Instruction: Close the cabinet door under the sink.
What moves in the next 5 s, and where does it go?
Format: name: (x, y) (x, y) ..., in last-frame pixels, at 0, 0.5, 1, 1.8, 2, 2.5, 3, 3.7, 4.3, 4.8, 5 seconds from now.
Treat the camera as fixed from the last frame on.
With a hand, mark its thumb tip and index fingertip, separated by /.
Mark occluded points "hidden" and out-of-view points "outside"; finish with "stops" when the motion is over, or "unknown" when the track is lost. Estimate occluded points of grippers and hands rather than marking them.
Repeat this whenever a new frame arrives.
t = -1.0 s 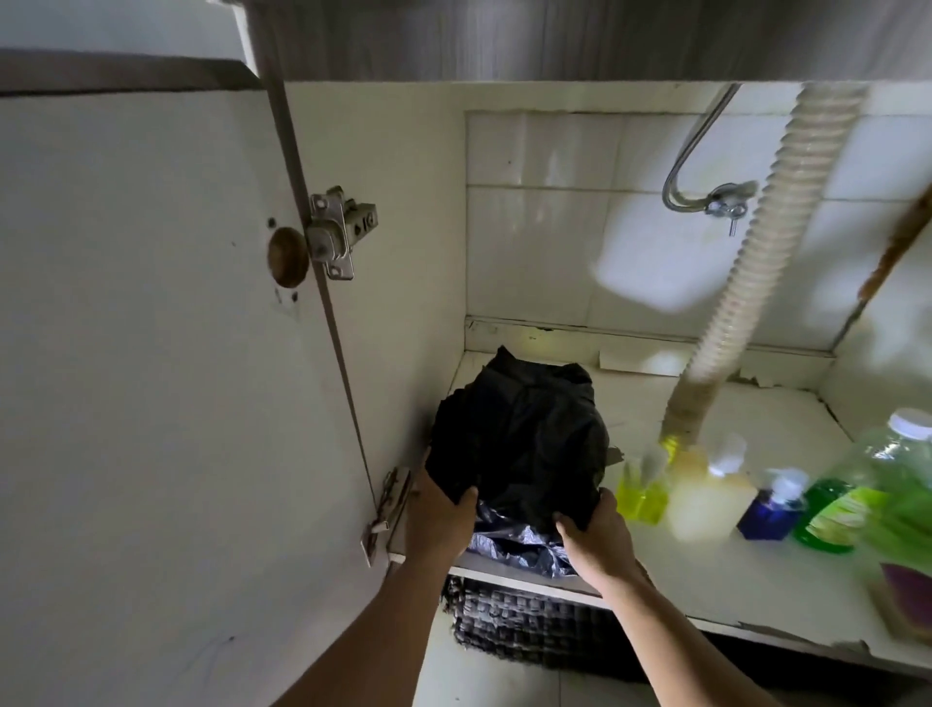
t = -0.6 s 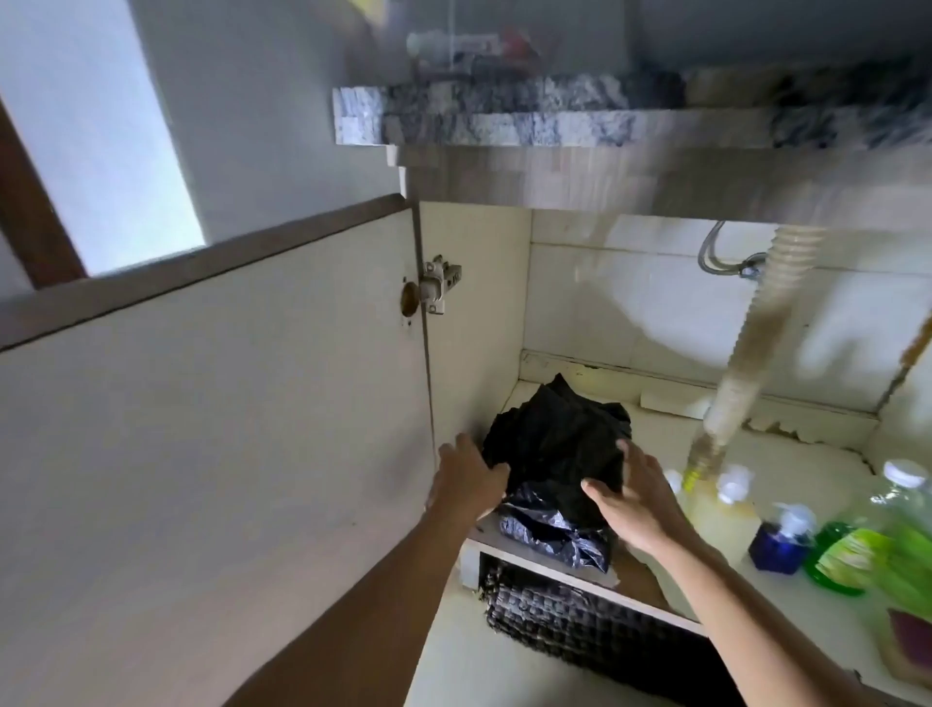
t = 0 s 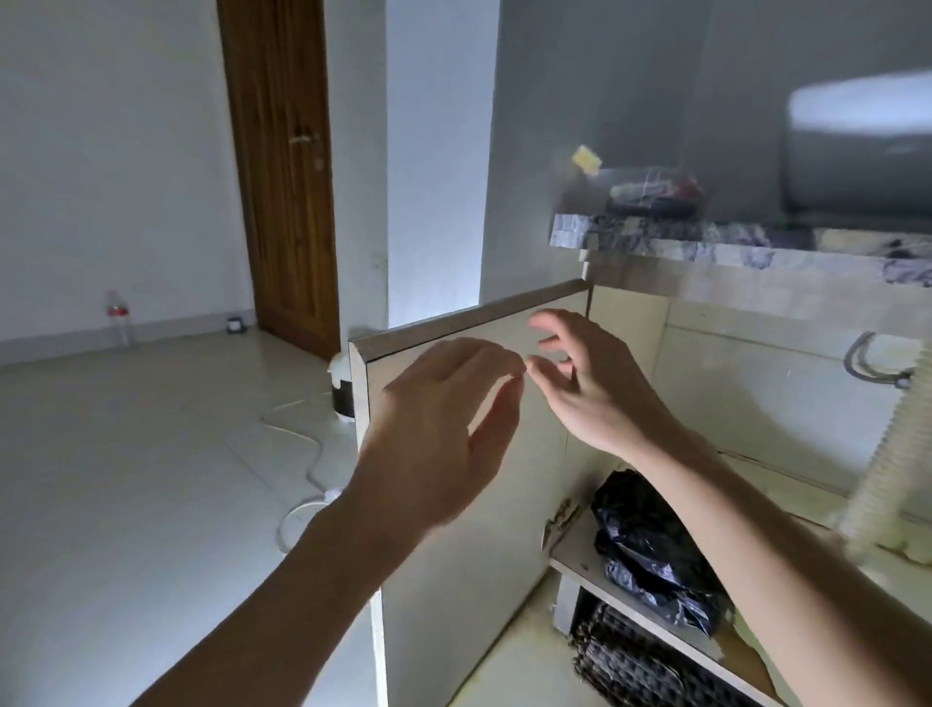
light wood cabinet door: (478, 496) (462, 523) (547, 571) (683, 498) (688, 494) (678, 469) (669, 464) stops
left hand: (512, 365)/(517, 358) (411, 395)/(410, 376) (608, 474)/(575, 366) outside/(911, 353) outside/(904, 347) (792, 468)/(790, 384) (841, 467)/(828, 378) unknown
right hand: (524, 355)/(526, 317) (439, 362)/(451, 309) (594, 413)/(547, 391) (851, 586)/(855, 561) (876, 566)/(864, 552) (890, 507)/(882, 490) (897, 544)/(926, 525) unknown

